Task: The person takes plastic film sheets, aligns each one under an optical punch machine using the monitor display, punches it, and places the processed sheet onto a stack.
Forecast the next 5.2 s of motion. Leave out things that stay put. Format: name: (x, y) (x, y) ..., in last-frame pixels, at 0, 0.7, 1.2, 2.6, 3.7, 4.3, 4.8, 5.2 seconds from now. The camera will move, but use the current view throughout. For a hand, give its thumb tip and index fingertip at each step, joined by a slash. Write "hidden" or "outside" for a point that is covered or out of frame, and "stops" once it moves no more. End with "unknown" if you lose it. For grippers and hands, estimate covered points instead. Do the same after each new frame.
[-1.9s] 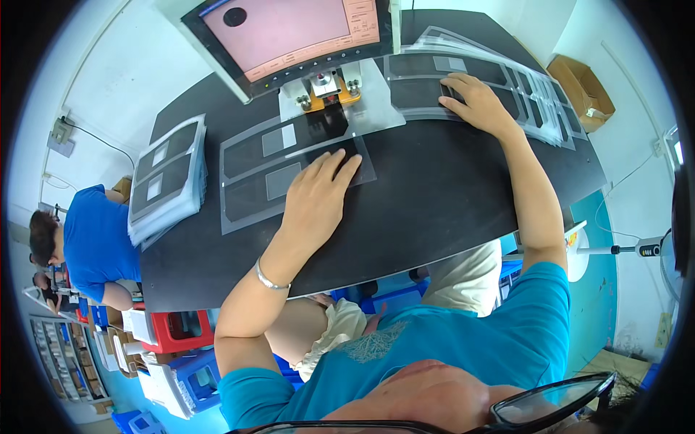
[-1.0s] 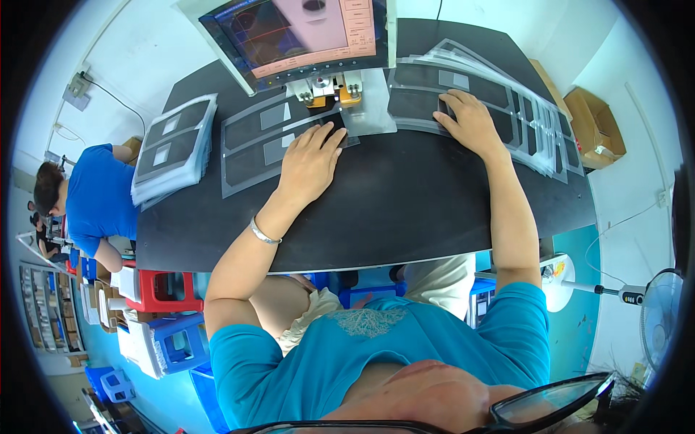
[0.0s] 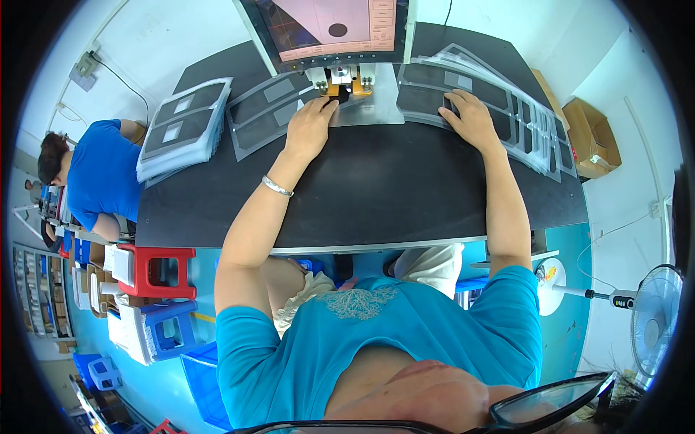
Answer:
clear film sheet with two black panels: (282, 105) (315, 127) (407, 125) (406, 107) (410, 102) (416, 91) (453, 93) (454, 94)
clear film sheet with two black panels: (180, 118) (180, 118) (180, 118) (235, 96) (252, 109) (252, 110) (286, 131) (294, 129)
left hand: (324, 114)/(335, 101) (352, 142)/(362, 130) (235, 105)/(221, 94) (267, 106)/(278, 89) (286, 122)/(300, 107) (283, 123)/(302, 108) (327, 149)/(337, 136) (331, 150)/(349, 133)
right hand: (443, 107)/(449, 94) (410, 109)/(406, 106) (467, 111)/(461, 94) (463, 104)/(462, 87) (462, 102)/(464, 85) (464, 96)/(471, 80) (501, 105)/(512, 89) (435, 105)/(441, 90)

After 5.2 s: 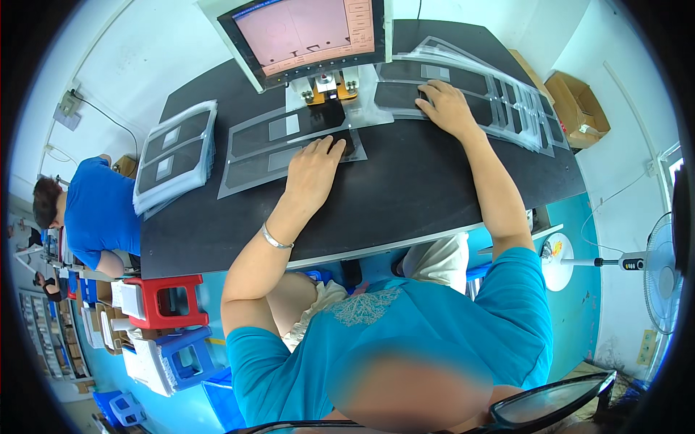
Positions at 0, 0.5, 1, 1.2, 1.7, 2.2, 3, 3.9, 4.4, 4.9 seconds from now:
clear film sheet with two black panels: (286, 143) (287, 145) (286, 143) (281, 135) (281, 134) (268, 122) (278, 131) (395, 121) (395, 118) (395, 104)
clear film sheet with two black panels: (172, 151) (172, 151) (172, 151) (172, 151) (172, 151) (172, 151) (172, 151) (169, 154) (222, 130) (234, 124)
left hand: (325, 159)/(340, 139) (318, 163)/(339, 141) (331, 155)/(338, 136) (338, 142)/(335, 122) (323, 153)/(329, 135) (307, 130)/(318, 111) (315, 137)/(325, 121) (200, 149)/(194, 139) (255, 124)/(263, 112) (272, 135)/(286, 116)
right hand: (420, 100)/(424, 85) (433, 100)/(436, 86) (433, 100)/(436, 85) (433, 100)/(436, 86) (433, 99)/(436, 85) (432, 100)/(435, 85) (404, 104)/(399, 98) (453, 104)/(445, 93) (445, 100)/(443, 85) (447, 95)/(447, 79)

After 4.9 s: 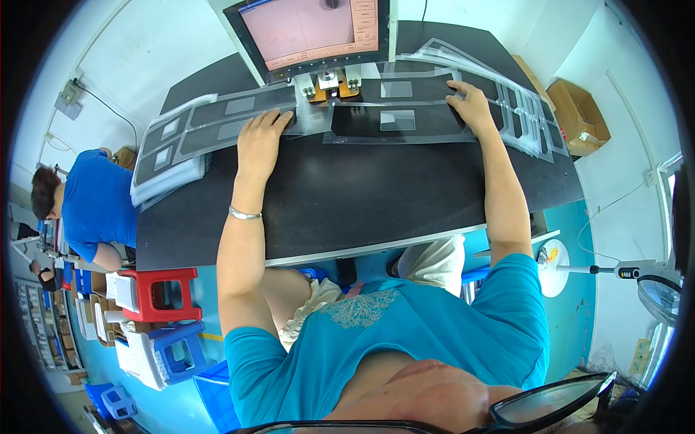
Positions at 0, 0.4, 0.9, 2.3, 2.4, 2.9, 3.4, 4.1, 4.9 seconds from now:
clear film sheet with two black panels: (397, 104) (398, 105) (404, 88) (437, 88) (444, 87) (453, 89) stops
clear film sheet with two black panels: (236, 117) (241, 120) (244, 126) (282, 139) (284, 140) (277, 132) (278, 129) (268, 114) (281, 125)
left hand: (272, 129)/(288, 111) (279, 130)/(290, 114) (291, 133)/(298, 121) (324, 157)/(344, 136) (324, 157)/(344, 136) (338, 139)/(337, 119) (337, 136)/(336, 115) (308, 127)/(311, 111) (311, 135)/(328, 118)
right hand: (449, 97)/(450, 81) (450, 97)/(450, 81) (452, 88)/(458, 72) (431, 97)/(437, 81) (436, 100)/(442, 85) (448, 102)/(453, 87) (448, 101)/(454, 86) unknown

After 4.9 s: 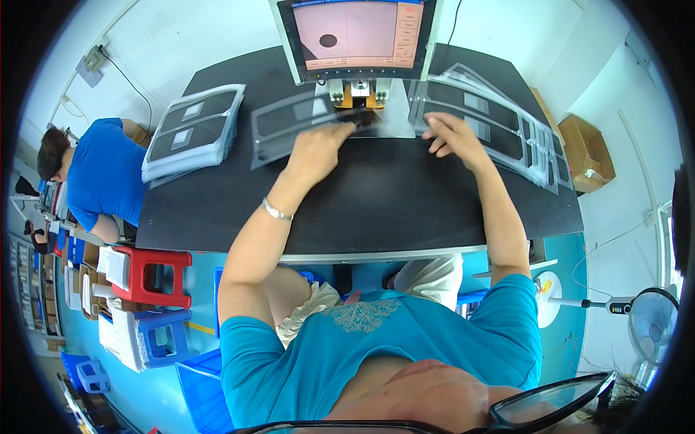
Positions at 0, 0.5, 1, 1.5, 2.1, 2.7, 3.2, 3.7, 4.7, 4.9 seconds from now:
clear film sheet with two black panels: (311, 124) (415, 137) (417, 136) (417, 135) (418, 120) (420, 115) (424, 105) (424, 104) (468, 112) (471, 113)
clear film sheet with two black panels: (190, 123) (190, 123) (192, 124) (254, 110) (265, 115) (264, 117) (267, 121) (269, 121) (314, 140) (314, 140)
left hand: (334, 139)/(352, 125) (289, 113)/(285, 96) (220, 123)/(212, 118) (282, 115)/(293, 103) (307, 134)/(319, 120) (310, 133)/(320, 120) (302, 137)/(322, 121) (315, 135)/(323, 124) (354, 166)/(368, 147) (351, 167)/(369, 147)
right hand: (431, 120)/(426, 118) (468, 130)/(464, 117) (470, 129)/(465, 117) (467, 129)/(465, 116) (468, 122)/(469, 107) (468, 117)/(472, 102) (468, 112)/(475, 98) (465, 111)/(475, 99) (460, 124)/(467, 111) (461, 124)/(469, 111)

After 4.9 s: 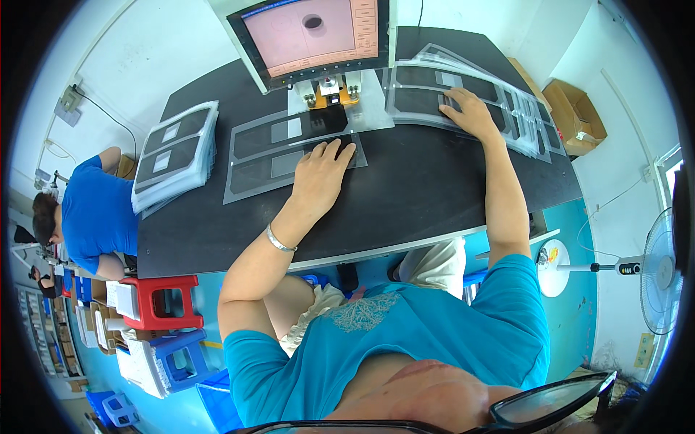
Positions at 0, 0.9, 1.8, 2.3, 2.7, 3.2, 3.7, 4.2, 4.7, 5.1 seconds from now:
clear film sheet with two black panels: (289, 148) (281, 136) (283, 135) (284, 134) (274, 122) (273, 119) (274, 121) (378, 132) (392, 127) (396, 128)
left hand: (334, 166)/(348, 144) (342, 143)/(340, 124) unknown

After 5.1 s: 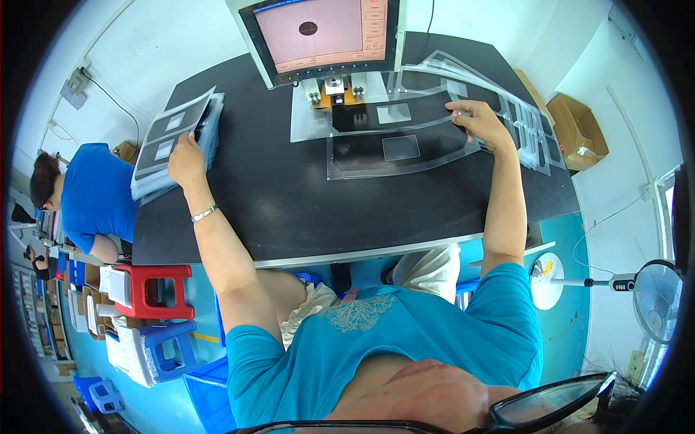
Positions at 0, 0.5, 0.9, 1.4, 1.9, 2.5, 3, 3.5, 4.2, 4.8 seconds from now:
clear film sheet with two black panels: (397, 130) (397, 122) (397, 112) (398, 111) (409, 98) (414, 97) (439, 99) stops
left hand: (191, 134)/(187, 139) (191, 131)/(188, 133) (214, 140)/(208, 129) (210, 144)/(201, 132) (207, 158)/(204, 135) (213, 159)/(205, 135) (211, 150)/(204, 137) (217, 157)/(207, 134) (213, 155)/(206, 134) (195, 140)/(196, 136)
right hand: (453, 118)/(447, 108) (445, 111)/(444, 97) (446, 107)/(447, 93) (448, 106)/(449, 92) (455, 99)/(461, 85) (460, 99)/(463, 81) (473, 99)/(476, 85) (465, 102)/(466, 88) stops

